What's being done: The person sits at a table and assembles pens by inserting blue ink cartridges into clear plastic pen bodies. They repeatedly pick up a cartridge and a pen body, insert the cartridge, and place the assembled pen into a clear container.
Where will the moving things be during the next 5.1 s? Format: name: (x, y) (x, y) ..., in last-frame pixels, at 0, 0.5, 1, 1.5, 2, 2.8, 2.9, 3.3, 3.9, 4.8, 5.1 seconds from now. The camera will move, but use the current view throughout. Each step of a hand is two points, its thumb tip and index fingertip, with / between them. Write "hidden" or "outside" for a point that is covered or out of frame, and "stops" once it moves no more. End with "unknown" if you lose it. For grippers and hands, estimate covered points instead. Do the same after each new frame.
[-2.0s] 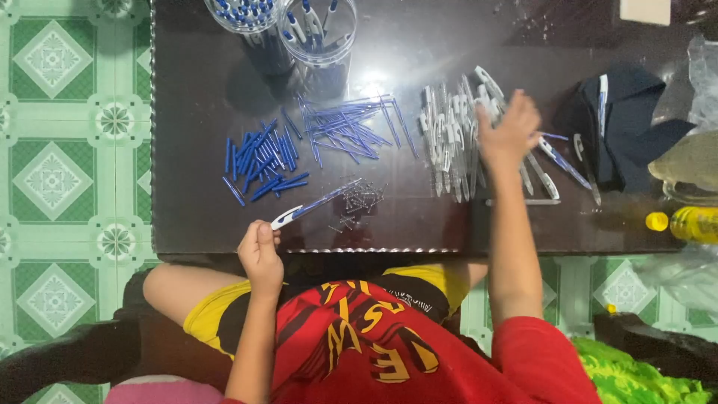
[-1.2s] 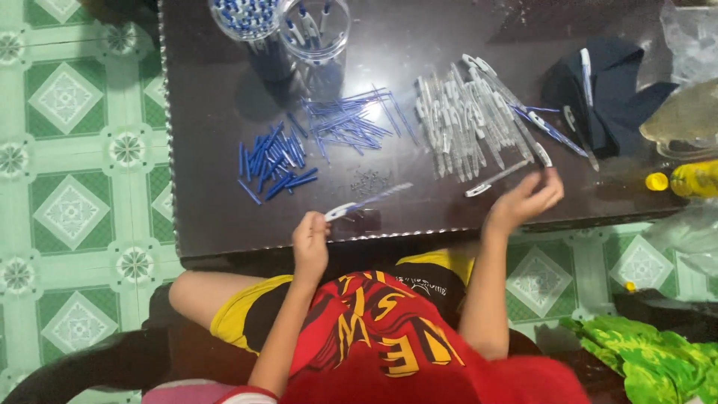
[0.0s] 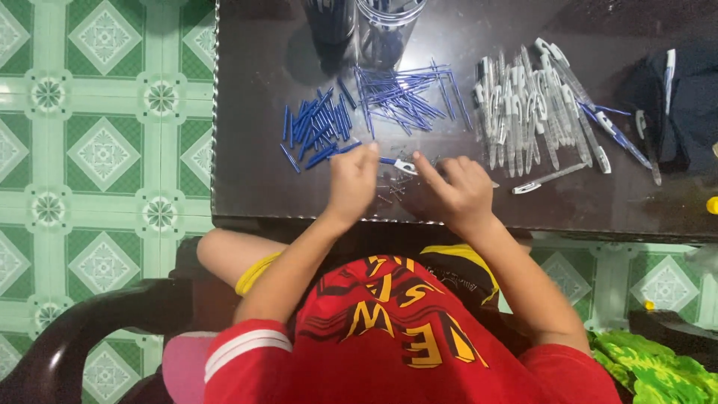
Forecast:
clear pen with white clip: (432, 173) (411, 158) (418, 119) (413, 142) (451, 133) (462, 155) (459, 153) (484, 155) (562, 89) hidden hidden
short blue pen tube: hidden hidden (218, 168) (218, 168) (218, 168) (218, 168) (218, 168) (218, 168) (249, 134) (248, 137) (240, 139)
short blue pen tube: hidden hidden hidden (271, 176) (271, 176) (271, 176) (271, 176) (271, 176) (276, 137) hidden hidden
left hand: (375, 149)/(373, 173) (307, 132)/(309, 161) (329, 103)/(310, 124) (402, 126)/(401, 127) (403, 66)/(401, 68) (381, 180)/(384, 179) (373, 179)/(377, 178) (249, 161)/(204, 163) (287, 127)/(252, 134) (280, 134)/(253, 134) (280, 136)/(255, 138)
right hand: (422, 176)/(414, 157) (409, 172)/(400, 141) (413, 124)/(392, 95) (417, 146)/(391, 119) (449, 138)/(432, 108) (435, 162)/(435, 165) (437, 163)/(438, 165) (476, 165)/(459, 145) (553, 86)/(563, 80) outside outside

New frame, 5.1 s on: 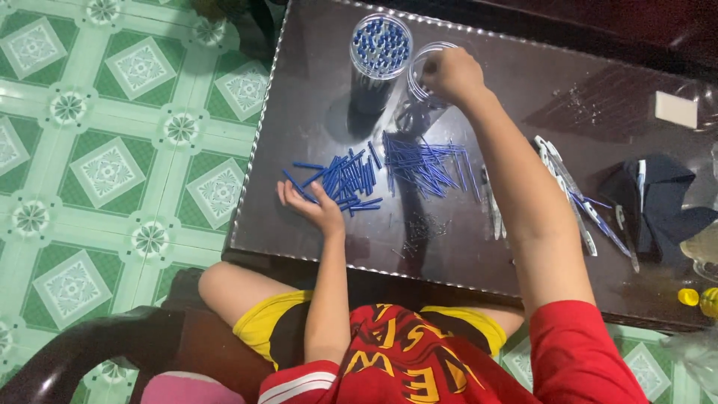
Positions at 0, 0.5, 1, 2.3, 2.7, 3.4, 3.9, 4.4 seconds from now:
clear pen with white clip: hidden (459, 61) (451, 269) (459, 256) (494, 276) (462, 245) (456, 231) (434, 210)
short blue pen tube: hidden hidden hidden (427, 240) (418, 235) (405, 228) (393, 212) hidden
left hand: (311, 184)/(285, 182) (332, 194)/(317, 185) (437, 276)/(448, 258) (437, 248)/(429, 232) (448, 238)/(432, 257) (399, 227)/(396, 224) (390, 213)/(387, 210) (392, 205)/(388, 197)
right hand: (423, 78)/(424, 77) (456, 66)/(454, 57) (449, 267)/(433, 257) (454, 259)/(438, 242) (461, 269)/(453, 249) (458, 242)/(446, 225) (451, 235)/(442, 218) (430, 219)/(417, 208)

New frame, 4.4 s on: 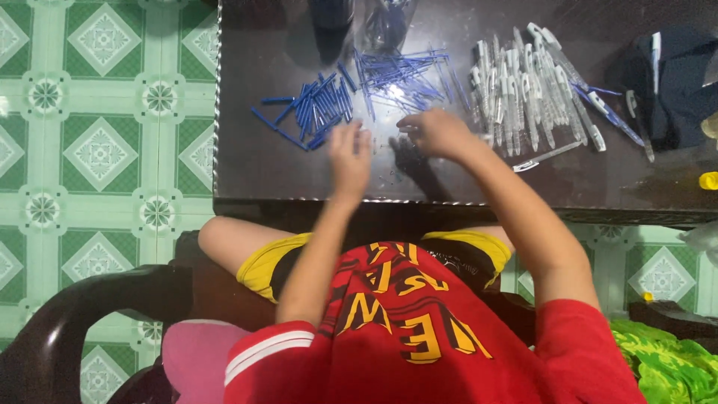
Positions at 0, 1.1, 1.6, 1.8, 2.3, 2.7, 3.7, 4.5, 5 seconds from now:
clear pen with white clip: (417, 130) (445, 136) (487, 138) (512, 84) hidden hidden hidden hidden hidden
clear pen with white clip: hidden hidden hidden hidden hidden hidden (386, 156) (408, 194) (443, 167)
left hand: (369, 131)/(364, 123) (365, 80)/(362, 75) (380, 108)/(375, 98) (365, 89)/(364, 82) outside outside (374, 172)/(332, 158) (384, 196)/(368, 191) (362, 149)/(350, 174)
right hand: (413, 141)/(399, 132) (441, 141)/(422, 126) (444, 151)/(429, 124) (505, 80)/(505, 91) (526, 53)/(554, 37) (542, 46)/(564, 30) (392, 160)/(370, 153) (412, 197)/(397, 204) (429, 174)/(419, 158)

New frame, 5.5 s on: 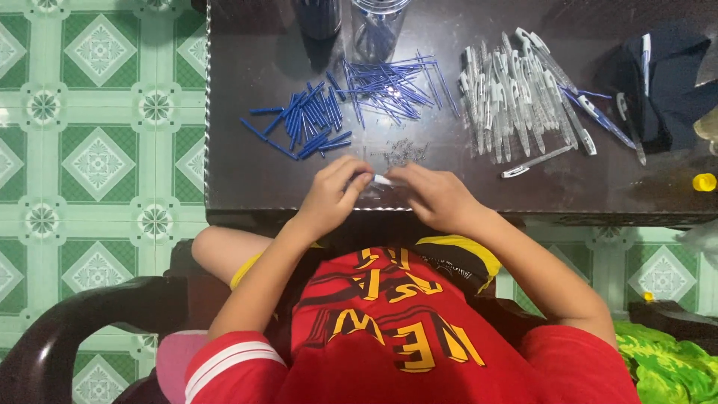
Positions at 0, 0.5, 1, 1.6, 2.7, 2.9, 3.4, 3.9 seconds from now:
clear pen with white clip: (398, 184) (453, 187) (460, 216) (468, 247) (464, 249) (474, 252) (462, 206) (434, 151)
short blue pen tube: (371, 182) (379, 191) (376, 226) (375, 262) (364, 263) (367, 264) (330, 204) (312, 149)
left hand: (371, 174)/(374, 173) (366, 201)/(370, 197) (367, 231)/(377, 213) (373, 279)/(357, 258) (343, 247)/(342, 295) (355, 247)/(334, 291) (297, 199)/(303, 248) (309, 150)/(291, 153)
right hand: (409, 196)/(387, 173) (429, 185)/(426, 179) (435, 218)/(431, 210) (436, 251)/(434, 244) (425, 244)/(423, 244) (419, 244)/(429, 250) (437, 204)/(427, 197) (426, 154)/(428, 149)

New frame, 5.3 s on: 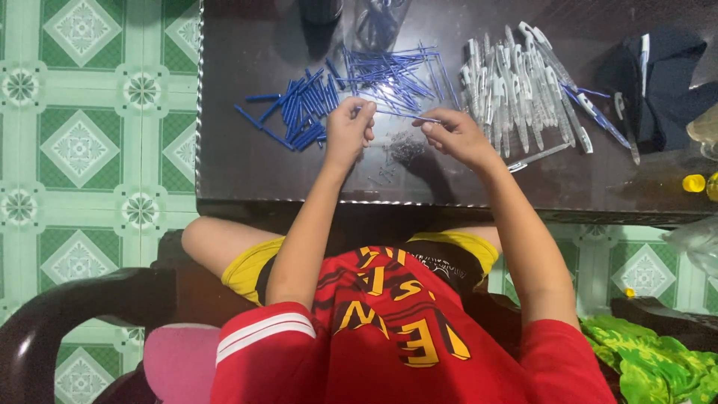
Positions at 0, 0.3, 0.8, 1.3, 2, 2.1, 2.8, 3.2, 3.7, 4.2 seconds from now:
clear pen with white clip: (447, 126) (454, 126) (481, 107) hidden hidden hidden hidden hidden hidden hidden
clear pen with white clip: hidden hidden hidden hidden hidden outside (425, 221) (426, 219) (431, 219) (442, 226)
short blue pen tube: hidden hidden hidden hidden hidden hidden hidden hidden (393, 215) (398, 229)
thin blue ink cartridge: (404, 114) (346, 78) hidden hidden hidden hidden hidden hidden hidden hidden
left hand: (373, 102)/(373, 108) (350, 78)/(351, 82) (350, 53)/(339, 40) outside unknown
right hand: (420, 124)/(413, 123) (427, 120)/(424, 124) (477, 122)/(471, 112) (541, 105)/(577, 89) (502, 79)/(547, 45) (465, 71)/outside (428, 219)/(420, 239) (429, 223)/(406, 217) (434, 225)/(419, 208) (436, 228)/(427, 214)

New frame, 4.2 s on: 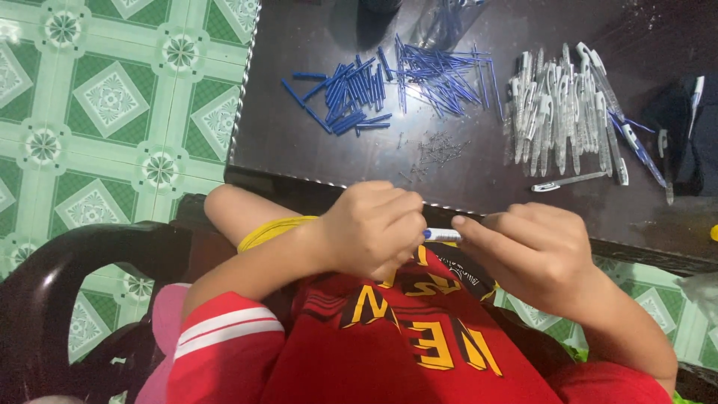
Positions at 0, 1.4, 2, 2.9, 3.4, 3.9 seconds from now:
clear pen with white clip: (471, 237) (480, 214) (478, 236) (473, 200) (469, 132) (517, 145)
short blue pen tube: (426, 233) (410, 208) (405, 222) (382, 170) (339, 96) hidden
left hand: (418, 231)/(404, 235) (400, 191)/(384, 222) (393, 201)/(376, 232) (354, 161)/(356, 153) (356, 109)/(352, 102) (415, 81)/(420, 79)
right hand: (463, 238)/(458, 223) (459, 205)/(460, 210) (452, 223)/(455, 209) (469, 199)/(463, 200) (463, 127)/(461, 144) (509, 142)/(508, 157)

